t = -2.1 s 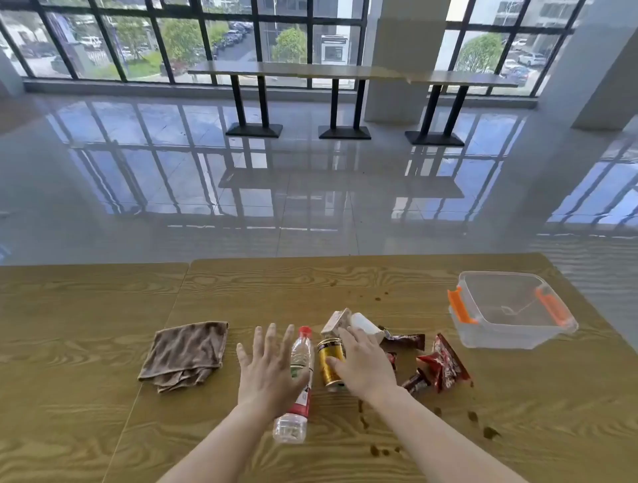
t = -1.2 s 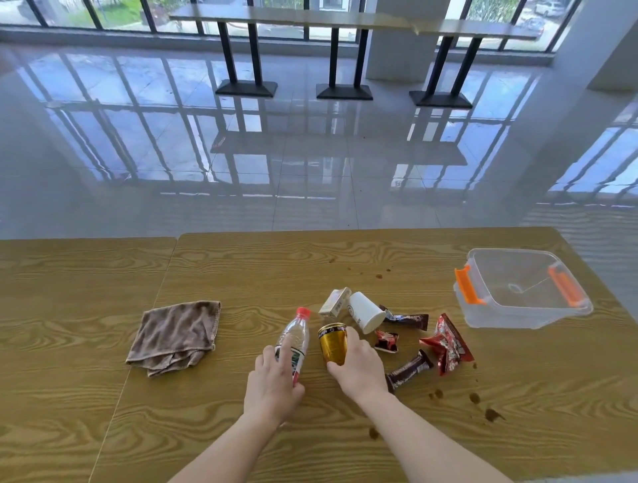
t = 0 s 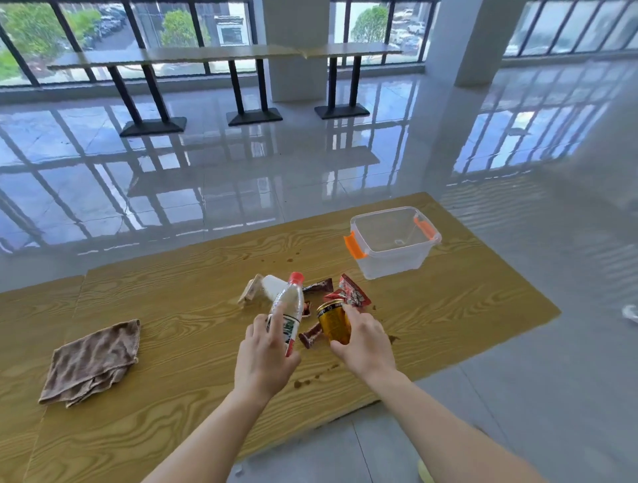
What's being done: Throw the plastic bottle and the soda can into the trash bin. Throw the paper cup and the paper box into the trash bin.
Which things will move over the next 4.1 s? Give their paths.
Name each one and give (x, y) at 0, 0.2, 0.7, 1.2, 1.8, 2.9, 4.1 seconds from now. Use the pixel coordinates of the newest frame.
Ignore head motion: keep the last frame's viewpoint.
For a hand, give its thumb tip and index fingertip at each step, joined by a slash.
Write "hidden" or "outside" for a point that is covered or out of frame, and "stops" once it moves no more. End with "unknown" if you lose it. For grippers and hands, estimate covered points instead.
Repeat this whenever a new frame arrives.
plastic bottle with red cap: (285, 319) (320, 330) (444, 388) (506, 442) (469, 471) (459, 474) (459, 474)
gold soda can: (335, 324) (368, 343) (491, 412) outside outside outside outside
left hand: (294, 355)/(280, 305) (325, 370)/(314, 315) (453, 436)/(451, 371) (528, 477)/(520, 425) outside/(479, 456) (483, 475)/(483, 456) (525, 433)/(508, 387)
right hand: (331, 339)/(347, 302) (362, 360)/(383, 324) (495, 429)/(527, 401) outside/(595, 475) outside outside/(503, 482) (565, 415)/(571, 386)

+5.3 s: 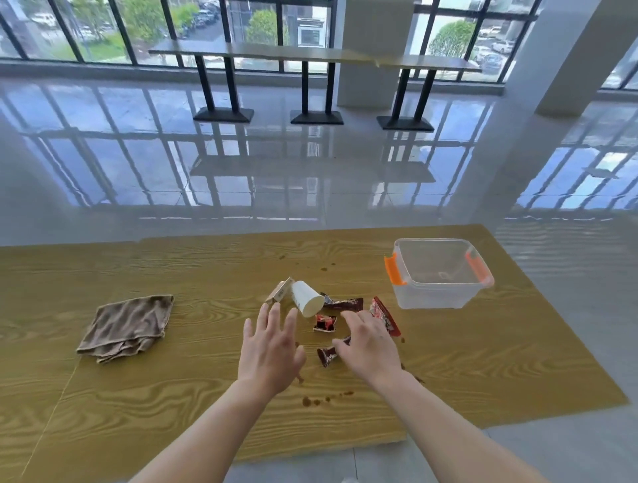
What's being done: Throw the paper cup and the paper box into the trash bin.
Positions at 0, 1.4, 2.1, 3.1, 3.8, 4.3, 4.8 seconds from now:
white paper cup: (307, 298) (305, 282) (384, 318) outside outside outside outside
small paper box: (279, 291) (282, 275) (356, 301) outside outside outside outside
left hand: (301, 343)/(291, 305) (276, 280)/(281, 266) (344, 311)/(355, 293) outside outside outside outside
right hand: (334, 338)/(344, 314) (304, 286)/(310, 273) (378, 327)/(395, 310) outside outside outside outside

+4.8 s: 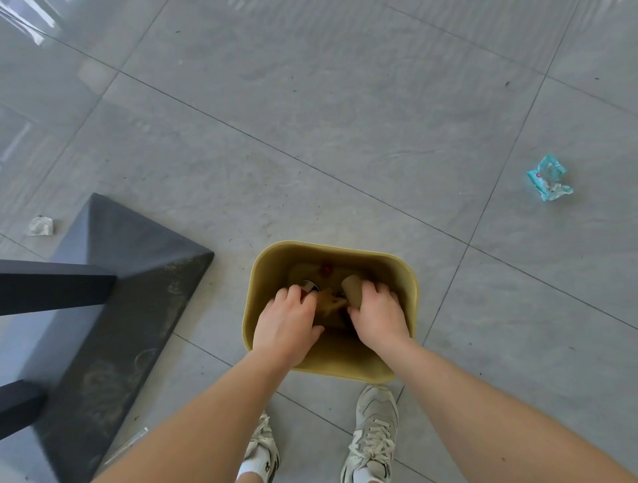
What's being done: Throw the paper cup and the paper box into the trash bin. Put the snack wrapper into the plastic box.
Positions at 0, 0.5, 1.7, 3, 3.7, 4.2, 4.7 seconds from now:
left hand: (322, 318)/(315, 287) (306, 333)/(291, 272) unknown
right hand: (351, 302)/(362, 285) (357, 311)/(371, 273) unknown

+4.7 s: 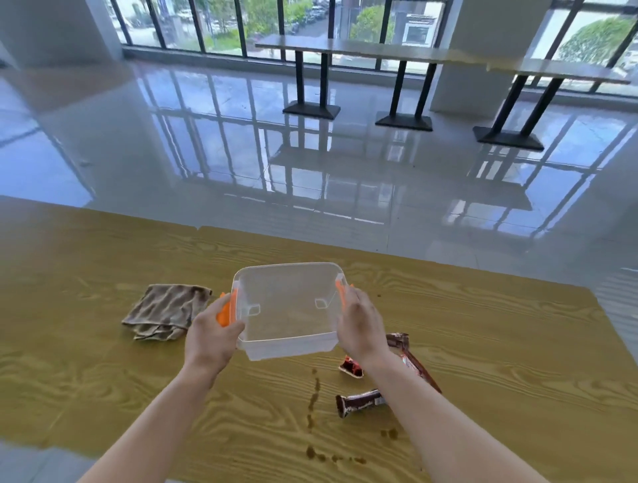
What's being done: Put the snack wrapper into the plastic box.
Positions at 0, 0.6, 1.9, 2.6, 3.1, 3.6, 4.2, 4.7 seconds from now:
clear plastic box with orange latches: (289, 310) (247, 333) (253, 333) stops
red snack bag: (419, 368) (419, 368) (412, 371) (251, 322) (259, 341) stops
brown snack bar wrapper: (363, 401) (363, 401) (363, 401) (363, 401) (363, 401) (357, 404) (290, 301) (246, 335)
left hand: (243, 321)/(236, 292) (199, 358)/(194, 329) (223, 338)/(206, 309) (216, 346)/(206, 313) (216, 346)/(206, 315) (222, 341)/(203, 312) (220, 341)/(206, 308) (218, 345)/(206, 312)
right hand: (356, 315)/(349, 272) (307, 334)/(299, 292) (415, 383)/(406, 370) (257, 336)/(255, 335) (318, 331)/(314, 317) (370, 403)/(352, 391) (285, 316)/(287, 312) (256, 335)/(255, 338)

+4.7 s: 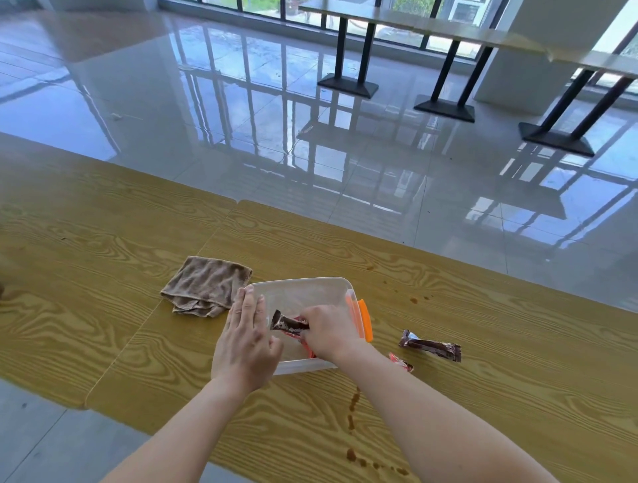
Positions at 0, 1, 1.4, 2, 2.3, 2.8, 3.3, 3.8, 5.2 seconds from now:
brown snack bar wrapper: (292, 324) (305, 314) stops
small red and black snack wrapper: (401, 362) (394, 370) (389, 413) (388, 373) (334, 320) stops
brown snack bar wrapper: (431, 346) (431, 346) (431, 346) (431, 346) (431, 346) (411, 339) (400, 329) (311, 319) (602, 330)
left hand: (270, 334)/(256, 296) (269, 334)/(258, 294) (268, 333)/(257, 293) (252, 333)/(245, 292) (244, 333)/(235, 296) (250, 334)/(238, 298) (246, 327)/(243, 298) (206, 332)/(199, 317) (253, 324)/(247, 316)
right hand: (307, 328)/(304, 330) (401, 372)/(394, 362) (381, 387)/(389, 367) (388, 375)/(400, 372) (335, 322)/(336, 312) (421, 339)/(420, 317) (403, 327)/(403, 328) (315, 321)/(303, 315) (352, 309)/(356, 297)

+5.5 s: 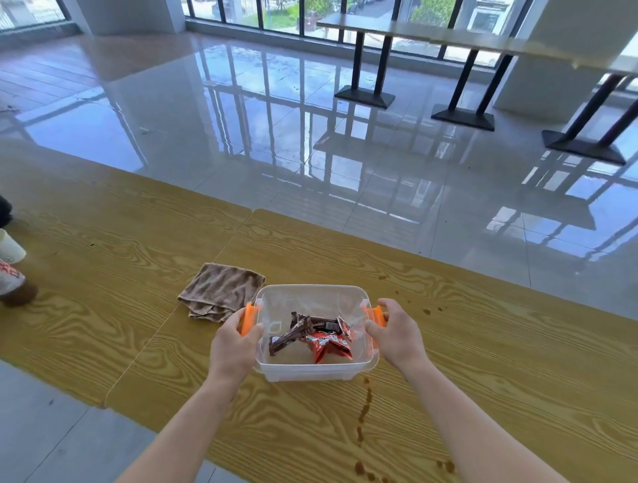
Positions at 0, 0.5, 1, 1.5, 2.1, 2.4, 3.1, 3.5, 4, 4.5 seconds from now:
clear plastic box with orange latches: (314, 332) (382, 329) (527, 349) (608, 361) outside outside outside stops
left hand: (262, 326)/(265, 316) (329, 309)/(337, 304) (474, 309)/(472, 295) (550, 315)/(544, 300) (598, 317)/(584, 299) (606, 323)/(595, 304) (609, 314)/(601, 301) (624, 323)/(614, 281) (570, 318)/(558, 269) (470, 311)/(452, 260)
right hand: (365, 319)/(377, 299) (436, 326)/(445, 306) (607, 364)/(618, 349) outside outside outside outside outside (613, 336)/(634, 311) (512, 320)/(525, 280)

